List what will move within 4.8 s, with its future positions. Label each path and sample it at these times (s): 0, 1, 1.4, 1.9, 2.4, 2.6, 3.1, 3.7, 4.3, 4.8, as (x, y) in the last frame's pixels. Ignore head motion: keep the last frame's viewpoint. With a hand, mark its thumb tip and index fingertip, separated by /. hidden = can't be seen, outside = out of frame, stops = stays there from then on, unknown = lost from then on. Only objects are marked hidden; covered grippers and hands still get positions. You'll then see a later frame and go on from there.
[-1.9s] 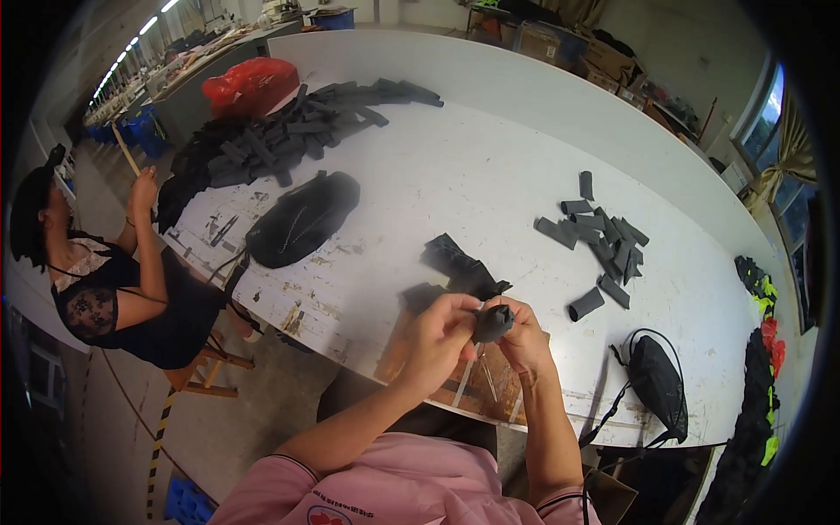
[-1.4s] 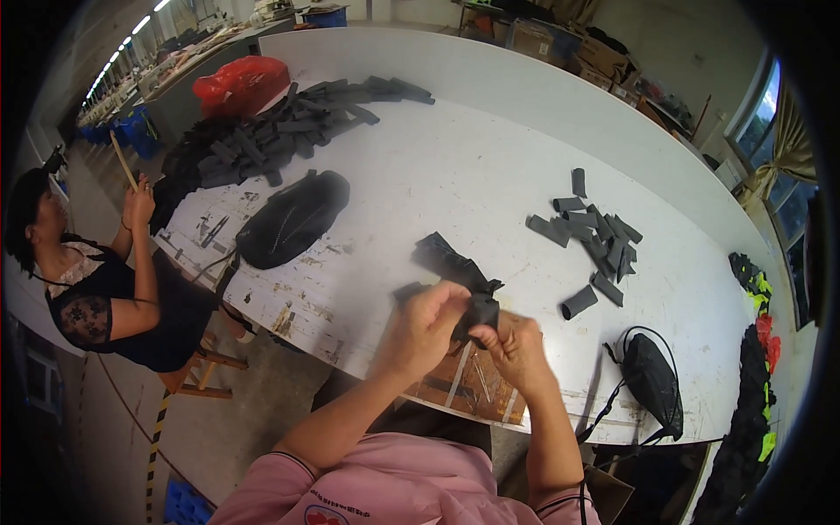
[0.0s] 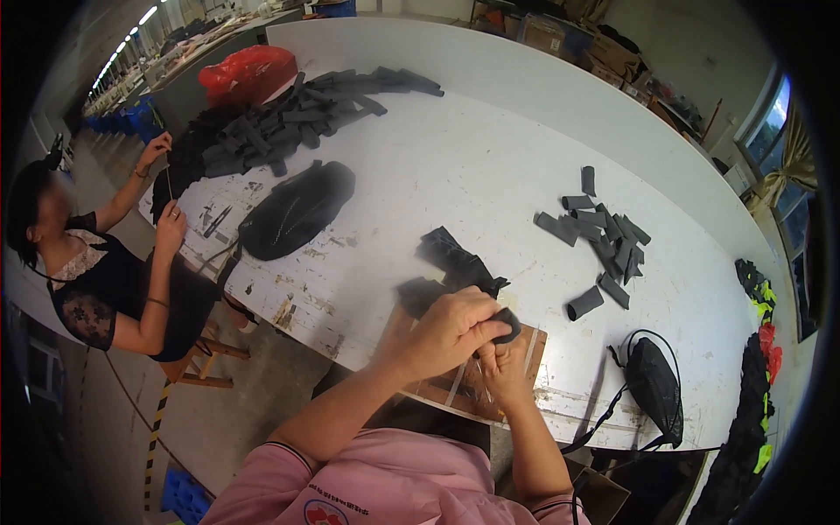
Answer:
black fabric piece: (504, 325) (500, 328) (469, 314) (485, 321) (481, 317) (481, 319) (497, 298) (439, 308) stops
black fabric piece: (461, 261) (461, 261) (461, 261) (461, 261) (461, 261) (461, 261) (461, 261) (456, 256) (424, 340) (436, 374)
left hand: (502, 330)/(498, 321) (498, 315)/(507, 311) (453, 290)/(464, 288) (485, 315)/(492, 309) (484, 311)/(487, 308) (491, 313)/(493, 306) (475, 275)/(481, 275) (443, 263)/(435, 254) (394, 348)/(384, 334) (404, 376)/(405, 360)
right hand: (478, 336)/(483, 350) (475, 338)/(484, 330) (473, 329)/(489, 332) (473, 334)/(484, 343) (464, 335)/(477, 338) (465, 337)/(478, 341) (507, 314)/(503, 329) (504, 343)/(495, 359) (421, 351)/(424, 343) (448, 364)/(447, 365)

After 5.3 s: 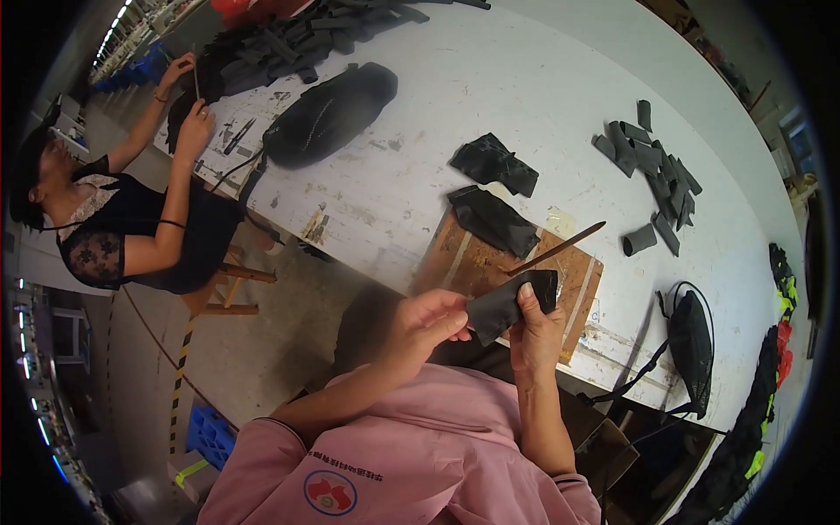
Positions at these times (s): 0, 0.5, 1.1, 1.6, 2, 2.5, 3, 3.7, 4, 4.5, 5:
black fabric piece: (511, 303) (505, 304) (524, 307) (522, 305) (519, 304) (528, 322) (456, 271) (487, 293) (517, 290) (505, 314) (508, 330)
left hand: (463, 316)/(470, 307) (467, 320)/(471, 316) (474, 319)/(475, 318) (478, 321)/(479, 318) (478, 322)/(479, 323) (480, 321)/(482, 310) (472, 300)/(467, 295) (486, 310)/(483, 296) (492, 307)/(494, 294) (499, 319)/(501, 295) (507, 341)/(526, 299)
right hand: (527, 287)/(524, 288) (520, 285)/(517, 289) (506, 302)/(499, 301) (500, 301)/(492, 300) (500, 299)/(487, 299) (502, 309)/(497, 310) (513, 310)/(518, 307) (504, 302)/(503, 297) (514, 307)/(508, 295) (520, 299)/(506, 290) (530, 310)/(526, 318)

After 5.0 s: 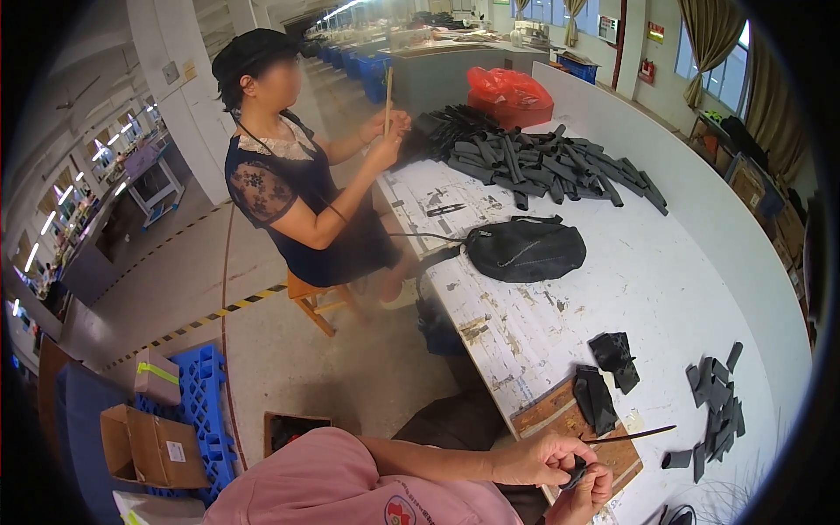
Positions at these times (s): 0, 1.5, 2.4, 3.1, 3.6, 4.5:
black fabric piece: (575, 472) (651, 423) (628, 422) (633, 430) (634, 439) (621, 432)
left hand: (566, 480)/(593, 459) (656, 396)/(669, 400) (633, 403)/(645, 407) (637, 424)/(645, 418) (641, 448)/(647, 441) (640, 440)/(643, 437)
right hand: (589, 469)/(583, 473) (677, 416)/(660, 435) (646, 413)/(632, 421) (630, 438)/(639, 433) (617, 442)/(612, 456) (605, 440)/(599, 459)

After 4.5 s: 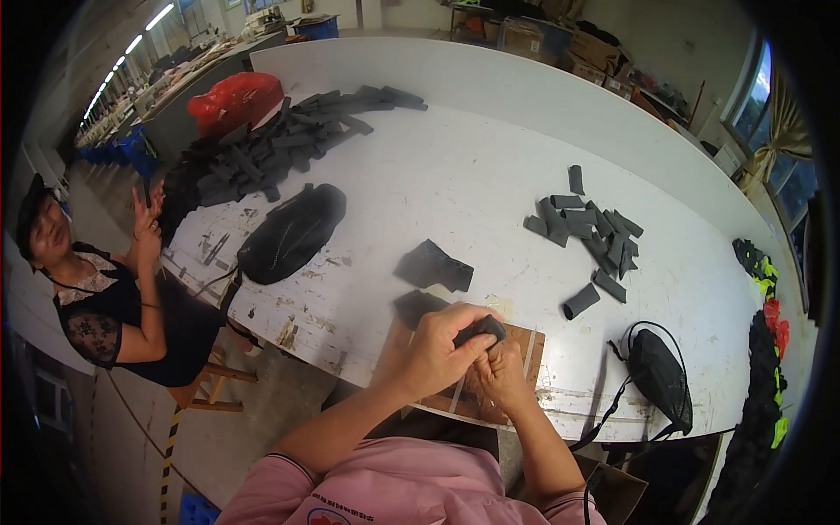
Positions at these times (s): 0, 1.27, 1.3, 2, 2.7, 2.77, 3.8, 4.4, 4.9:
black fabric piece: (482, 329) (466, 331) (466, 332) (476, 330) (434, 317) stops
black fabric piece: (434, 268) (434, 268) (434, 268) (434, 268) (434, 267) (426, 268) (406, 420) (416, 425) (404, 425)
left hand: (488, 337)/(490, 331) (465, 315)/(472, 315) (465, 317)/(472, 316) (460, 346)/(455, 335) (420, 275)/(412, 271) (405, 284)/(401, 278) (397, 408)/(405, 408) (396, 423)/(403, 417) (390, 413)/(393, 410)
right hand: (468, 348)/(482, 364) (453, 344)/(466, 348) (453, 345)/(465, 348) (479, 365)/(483, 360) (485, 378)/(477, 383) (462, 394)/(459, 398) (420, 415)/(427, 412) (418, 419)/(422, 412) (415, 419)/(419, 415)

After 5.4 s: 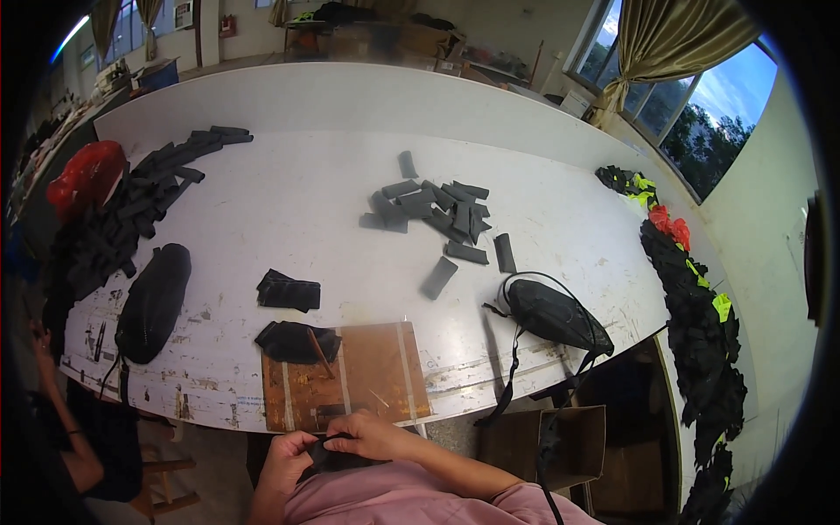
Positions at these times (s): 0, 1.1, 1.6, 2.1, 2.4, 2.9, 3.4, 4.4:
black fabric piece: (328, 451) (324, 438) (324, 408) (313, 389) stops
left hand: (320, 451)/(321, 445) (314, 440)/(312, 434) (301, 408)/(301, 401) (295, 395)/(293, 388) (297, 393)/(293, 386) (301, 388)/(295, 381) stops
right hand: (328, 446)/(334, 440) (341, 417)/(345, 418) (356, 394)/(363, 391) (362, 385)/(367, 383) (362, 384)/(365, 382) (355, 380)/(361, 379) (369, 369)/(375, 366) (353, 380)/(361, 376)

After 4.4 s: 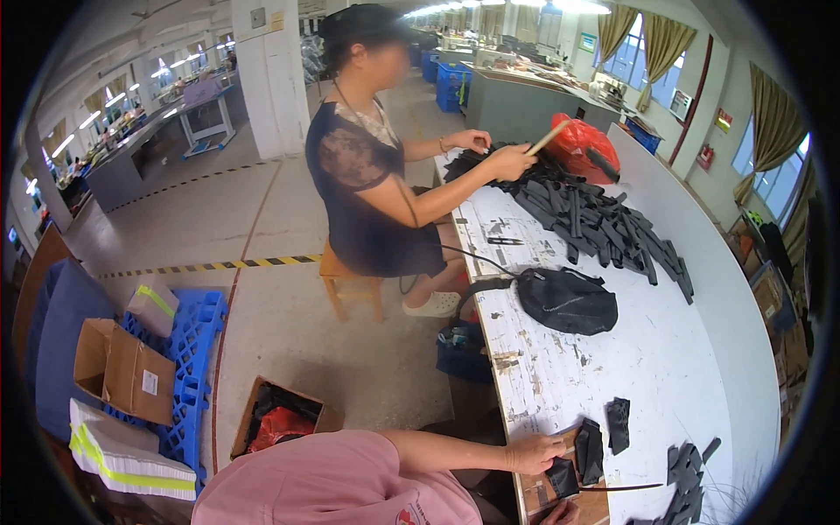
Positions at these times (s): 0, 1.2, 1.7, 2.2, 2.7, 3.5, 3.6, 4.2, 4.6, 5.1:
black fabric piece: (562, 476) (559, 477) (554, 512) (566, 507) (551, 511) (572, 493) (571, 490) (549, 518) (562, 512) (556, 507)
left hand: (550, 461)/(558, 455) (546, 460)/(554, 457) (555, 499)/(557, 495) (555, 505)/(556, 500) (545, 505)/(546, 500) (547, 499)/(552, 494) (549, 492)/(552, 488) (541, 514)/(565, 512) (567, 504)/(575, 502) (563, 498)/(568, 496)

